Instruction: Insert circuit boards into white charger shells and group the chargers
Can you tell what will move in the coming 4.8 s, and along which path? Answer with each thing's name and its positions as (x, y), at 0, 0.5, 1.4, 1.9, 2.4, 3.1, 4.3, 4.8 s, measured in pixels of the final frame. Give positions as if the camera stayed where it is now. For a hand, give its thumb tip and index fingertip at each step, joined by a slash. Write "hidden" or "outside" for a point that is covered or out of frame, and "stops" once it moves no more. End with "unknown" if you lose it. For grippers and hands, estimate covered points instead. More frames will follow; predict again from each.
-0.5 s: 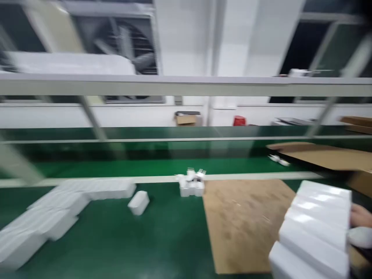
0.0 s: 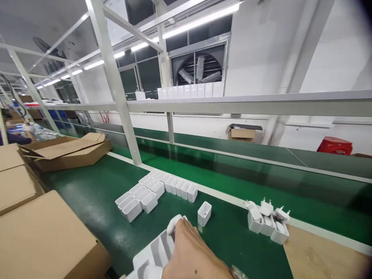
bunch of empty white shells: hidden (154, 242) (173, 204) (179, 203) (179, 203) (186, 196) stops
white charger shell with port slots: hidden (180, 229) (187, 210) (193, 210) (193, 210) (202, 213) (196, 209) (199, 203)
circuit board with wired plug cap: (323, 202) (323, 202) (323, 202) (323, 202) (323, 202) (323, 202) (323, 202) (306, 203)

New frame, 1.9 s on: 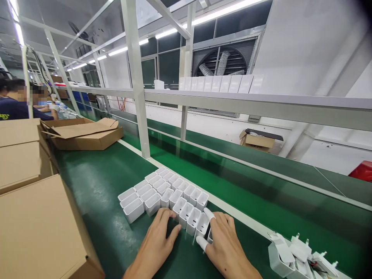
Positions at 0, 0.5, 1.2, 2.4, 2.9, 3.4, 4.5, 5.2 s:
bunch of empty white shells: (188, 215) (187, 214) (196, 208) stops
white charger shell with port slots: (203, 226) (202, 225) (214, 233) (207, 226) (211, 218) hidden (252, 273) outside
circuit board with wired plug cap: outside outside outside outside (352, 246) outside outside outside
left hand: (175, 222)/(176, 218) (172, 218)/(171, 213) (182, 227)/(185, 215) (208, 230)/(206, 236) (204, 220)/(206, 223) unknown
right hand: (210, 236)/(205, 229) (206, 233)/(203, 221) (214, 229)/(223, 202) (330, 250)/(317, 223) (343, 243)/(359, 243) outside/(339, 274) outside outside

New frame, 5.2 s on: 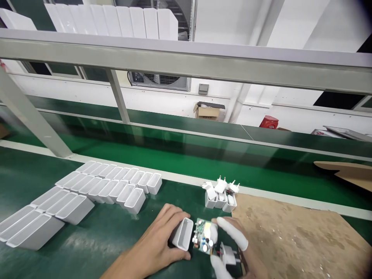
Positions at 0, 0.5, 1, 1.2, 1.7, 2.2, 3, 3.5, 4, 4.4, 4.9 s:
white charger shell with port slots: (183, 234) (186, 239) (187, 239) (188, 240) (189, 239) (195, 237) (191, 234) (192, 232) (196, 247) (196, 235) (190, 234)
circuit board with wired plug cap: (205, 236) (197, 241) (198, 240) (199, 241) (200, 239) (193, 238) (188, 234) (189, 232) (196, 223) (201, 217) (192, 233)
left hand: (188, 258)/(191, 222) (191, 246)/(196, 222) (193, 248)/(197, 222) (194, 248)/(198, 223) (195, 252)/(198, 222) (192, 254)/(197, 213) (185, 237)/(191, 222) (186, 237)/(187, 225) (204, 274)/(192, 218) (197, 256)/(189, 215) (195, 250)/(179, 197)
right hand: (222, 246)/(220, 220) (214, 254)/(206, 226) (214, 256)/(207, 226) (215, 257)/(207, 225) (214, 256)/(208, 224) (212, 248)/(201, 230) (204, 243)/(192, 229) (204, 246)/(189, 229) (205, 234)/(193, 238) (206, 235)/(201, 227) (204, 246)/(206, 212)

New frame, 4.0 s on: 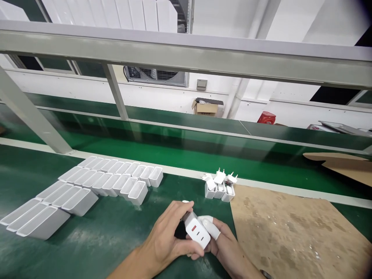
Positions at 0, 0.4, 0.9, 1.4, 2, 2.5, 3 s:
white charger with plug cap: (210, 188) (210, 188) (210, 188) (210, 188) (204, 184) (201, 182) hidden
group of white chargers: (224, 190) (224, 190) (224, 190) (224, 190) (216, 189) (209, 186) (210, 147)
white charger shell with port slots: (197, 231) (197, 221) (193, 222) (193, 190) (198, 181) (197, 176) (198, 145)
circuit board with wired plug cap: (196, 211) (201, 205) (192, 220) (192, 187) (197, 178) (196, 174) hidden
left hand: (205, 253)/(193, 205) (198, 239)/(190, 203) (196, 235)/(180, 189) (192, 191)/(186, 174) (210, 193)/(190, 165) (212, 193)/(189, 163) (213, 152)/(193, 137)
right hand: (205, 219)/(194, 224) (206, 221)/(201, 215) (204, 231)/(206, 201) (231, 200)/(237, 183) (222, 198)/(224, 184) (220, 209)/(217, 192) (211, 193)/(209, 194)

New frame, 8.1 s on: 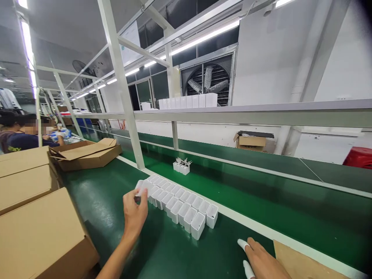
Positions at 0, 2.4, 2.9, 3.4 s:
empty white charger shell: (212, 215) (206, 211) (205, 210) (202, 210)
rows of empty white shells: (174, 199) (163, 200) (164, 197) (164, 195)
left hand: (147, 191)/(145, 192) (171, 164)/(167, 163) unknown
right hand: (258, 273)/(240, 249) (207, 244)/(206, 222) (207, 242)/(205, 223) (203, 237)/(202, 221)

